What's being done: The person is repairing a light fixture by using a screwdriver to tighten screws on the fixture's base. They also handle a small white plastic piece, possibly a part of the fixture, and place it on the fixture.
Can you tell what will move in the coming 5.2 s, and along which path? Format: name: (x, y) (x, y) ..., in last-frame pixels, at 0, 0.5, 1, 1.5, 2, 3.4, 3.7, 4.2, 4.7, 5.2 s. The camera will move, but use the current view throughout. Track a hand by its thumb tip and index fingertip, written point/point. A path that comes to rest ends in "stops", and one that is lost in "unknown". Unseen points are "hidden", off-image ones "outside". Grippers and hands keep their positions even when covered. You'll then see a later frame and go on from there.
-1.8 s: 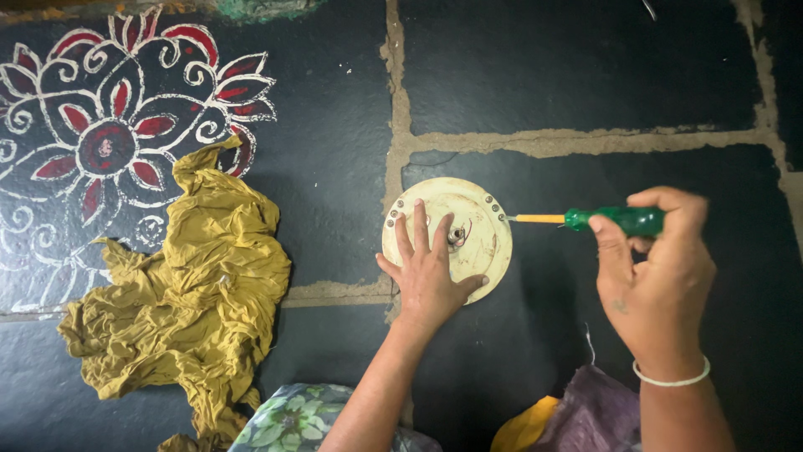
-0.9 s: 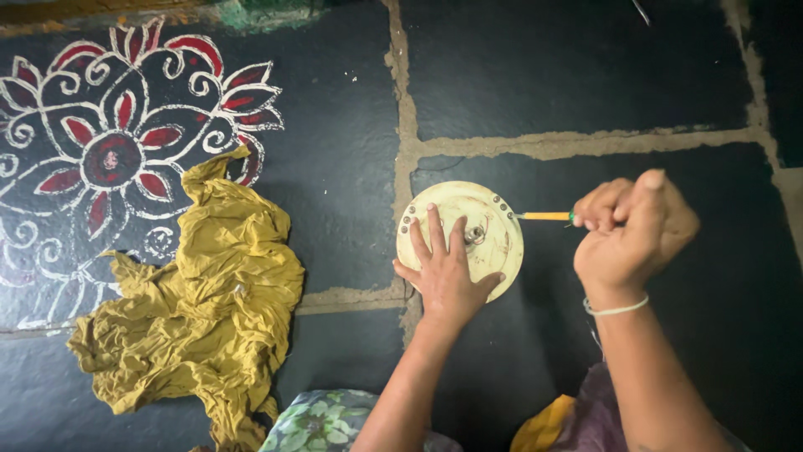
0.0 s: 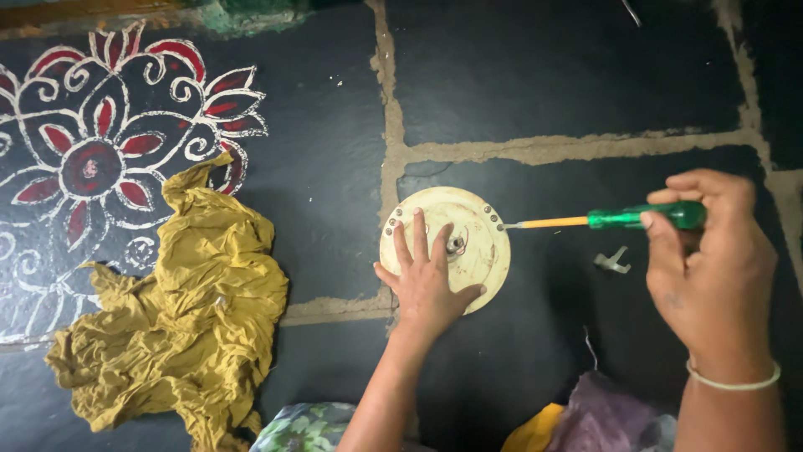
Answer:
green-handled screwdriver with yellow shaft: (606, 218) (599, 206) (592, 215) (590, 204) (596, 214) (584, 205) (582, 205) (581, 206) (577, 210) (561, 201)
right hand: (644, 211)/(675, 180) (652, 206)/(673, 177) (613, 203)/(655, 183) (637, 198)/(655, 161) (633, 212)/(648, 184) (608, 204)/(646, 183) (605, 205)/(639, 186) (603, 205)/(637, 189) (596, 209)/(627, 191) (605, 169)/(595, 183)

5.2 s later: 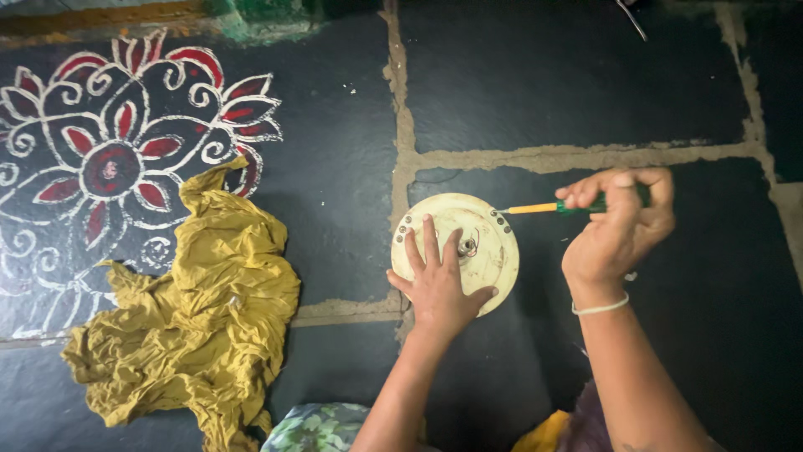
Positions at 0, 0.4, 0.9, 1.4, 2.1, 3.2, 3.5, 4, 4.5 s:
green-handled screwdriver with yellow shaft: (575, 205) (566, 178) (540, 188) (524, 199) (592, 203) (584, 199) (566, 202) (572, 184) (563, 184)
right hand: (621, 174)/(610, 187) (637, 112)/(614, 156) (543, 149)/(560, 166) (529, 207)/(525, 184) (600, 184)/(637, 178) (588, 175)/(630, 176) (586, 167)/(597, 181) (613, 119)/(612, 166) (562, 148)/(572, 157)

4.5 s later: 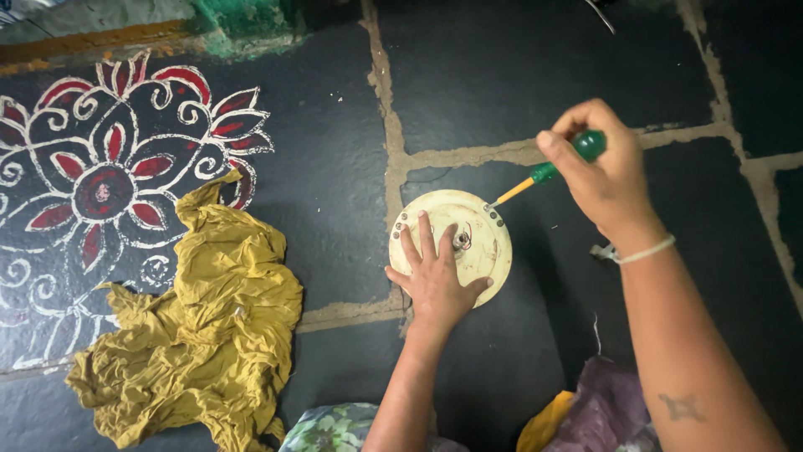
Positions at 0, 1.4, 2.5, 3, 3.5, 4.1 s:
green-handled screwdriver with yellow shaft: (548, 171) (590, 199) (571, 188) (571, 203) stops
right hand: (545, 137)/(555, 146) (603, 194)/(643, 179) (604, 143)/(613, 183) (578, 209)/(596, 187) stops

